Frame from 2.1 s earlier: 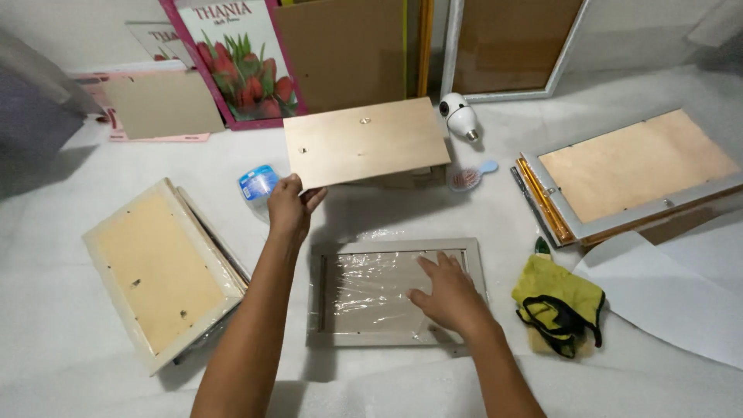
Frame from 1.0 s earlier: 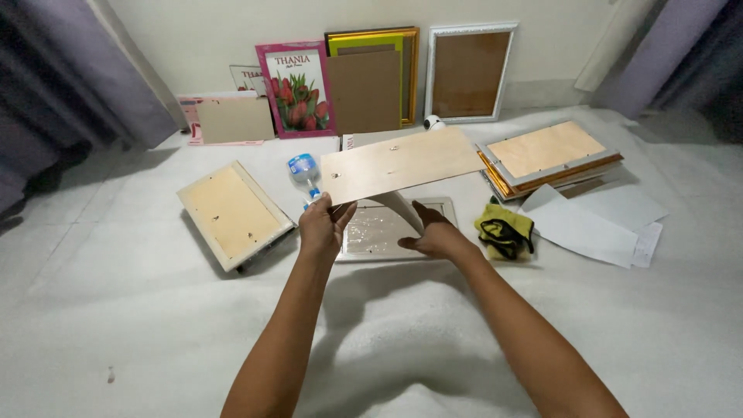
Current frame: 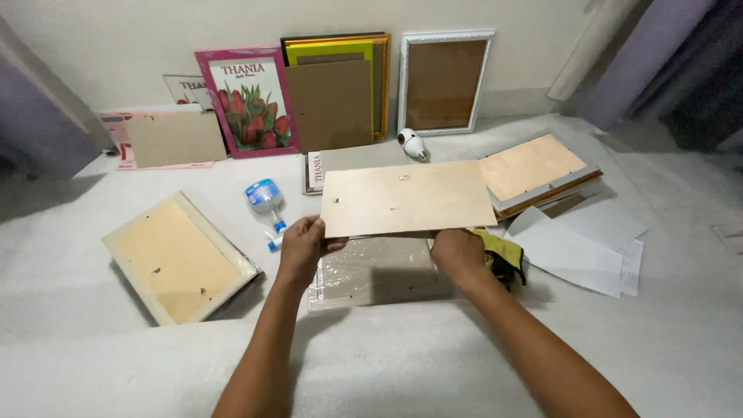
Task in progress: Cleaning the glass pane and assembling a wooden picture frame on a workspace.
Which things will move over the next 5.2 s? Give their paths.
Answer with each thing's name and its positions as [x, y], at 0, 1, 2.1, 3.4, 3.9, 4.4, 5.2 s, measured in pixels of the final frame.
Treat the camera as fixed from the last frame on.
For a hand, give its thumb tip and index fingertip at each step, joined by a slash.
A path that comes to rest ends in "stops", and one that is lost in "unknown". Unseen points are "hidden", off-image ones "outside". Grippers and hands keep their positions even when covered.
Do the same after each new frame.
wooden backing board: [406, 199] [324, 225] [341, 248] [318, 256] [308, 245] stops
curved grey cardboard sheet: [425, 224] [490, 186] [506, 205] stops
left hand: [317, 222]/[320, 221] [268, 277]/[270, 274] [293, 248]/[277, 259] [277, 260]/[257, 270] [266, 252]/[244, 262] stops
right hand: [442, 244]/[448, 251] [510, 216]/[539, 174] [404, 268]/[406, 253] [421, 292]/[425, 268] [394, 300]/[393, 299] [397, 283]/[394, 285] [400, 294]/[391, 298]

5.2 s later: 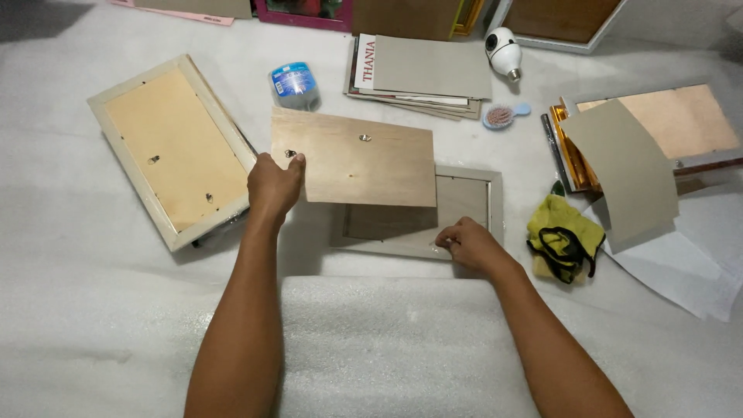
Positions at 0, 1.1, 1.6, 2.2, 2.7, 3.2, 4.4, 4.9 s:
wooden backing board: [355, 160] [403, 193] [408, 205] [413, 207] [419, 207] stops
left hand: [299, 159]/[273, 164] [353, 185]/[325, 189] [360, 199]/[336, 202] [360, 215]/[338, 192] [365, 220]/[348, 190] [364, 216]/[354, 199] [368, 243]/[361, 189] [366, 245]/[365, 190]
right hand: [453, 246]/[440, 247] [483, 224]/[481, 215] [475, 235]/[479, 230] [469, 240]/[481, 218] [474, 253]/[483, 214] [477, 250]/[485, 215] [479, 250]/[478, 212] [480, 256]/[476, 213]

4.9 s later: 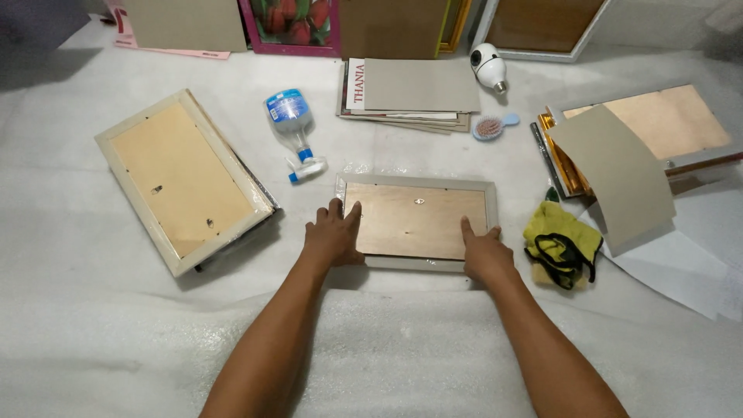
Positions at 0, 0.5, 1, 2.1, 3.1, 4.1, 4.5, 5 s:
wooden backing board: [414, 221] [412, 219] [415, 220] [412, 218] [413, 214] [412, 207] [393, 192] [417, 212]
left hand: [360, 259]/[357, 205] [345, 228]/[330, 217] [343, 230]/[343, 226] [350, 250]/[346, 208] [351, 212]/[345, 194] [344, 198]/[346, 185] [321, 194]/[322, 181] [347, 211]/[344, 200]
right hand: [473, 263]/[467, 221] [470, 261]/[464, 221] [468, 260]/[465, 222] [467, 257]/[465, 220] [465, 257]/[468, 219] [473, 252]/[477, 217] [482, 234]/[484, 212] [480, 241]/[485, 237]

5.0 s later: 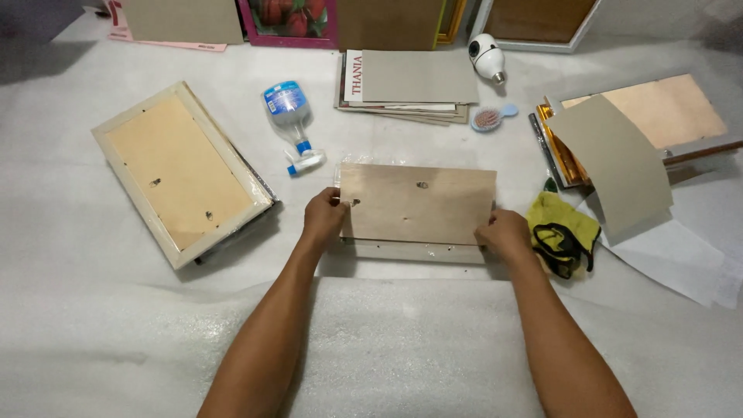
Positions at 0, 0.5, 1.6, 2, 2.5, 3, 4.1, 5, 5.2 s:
wooden backing board: [418, 206] [414, 211] [418, 216] [415, 214] [415, 210] [414, 207] [404, 197] [417, 213] [419, 214]
left hand: [348, 205]/[345, 194] [344, 215]/[340, 204] [354, 232]/[340, 217] [349, 225]/[347, 221] [354, 213]/[336, 202] [364, 217]/[338, 192] [341, 184]/[332, 180] [358, 217]/[347, 211] [360, 220]/[337, 208]
right hand: [480, 233]/[485, 230] [481, 241]/[487, 236] [480, 245]/[490, 236] [480, 250]/[485, 239] [472, 225]/[492, 217] [472, 232]/[494, 196] [467, 213]/[484, 212] [469, 235]/[494, 225] [471, 246]/[494, 227]

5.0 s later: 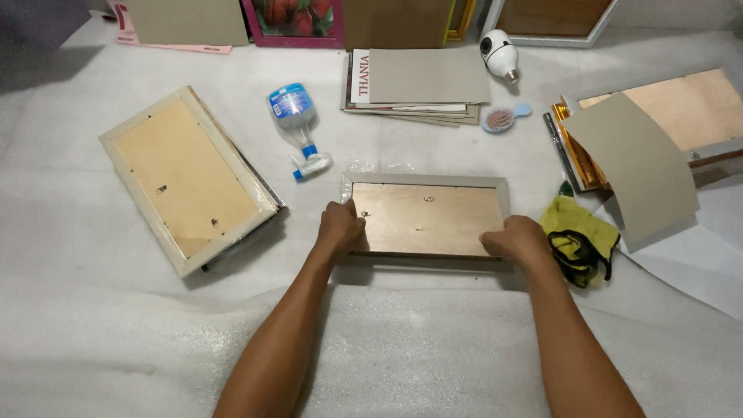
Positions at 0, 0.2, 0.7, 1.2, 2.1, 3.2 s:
left hand: [365, 223]/[354, 216] [367, 227]/[343, 214] [369, 232]/[354, 204] [363, 227]/[354, 202] [354, 226]/[341, 217] [374, 252]/[346, 214]
right hand: [480, 243]/[506, 231] [481, 253]/[506, 233] [476, 267]/[506, 227] [479, 263]/[506, 226] [483, 268]/[492, 221] [482, 263]/[490, 220]

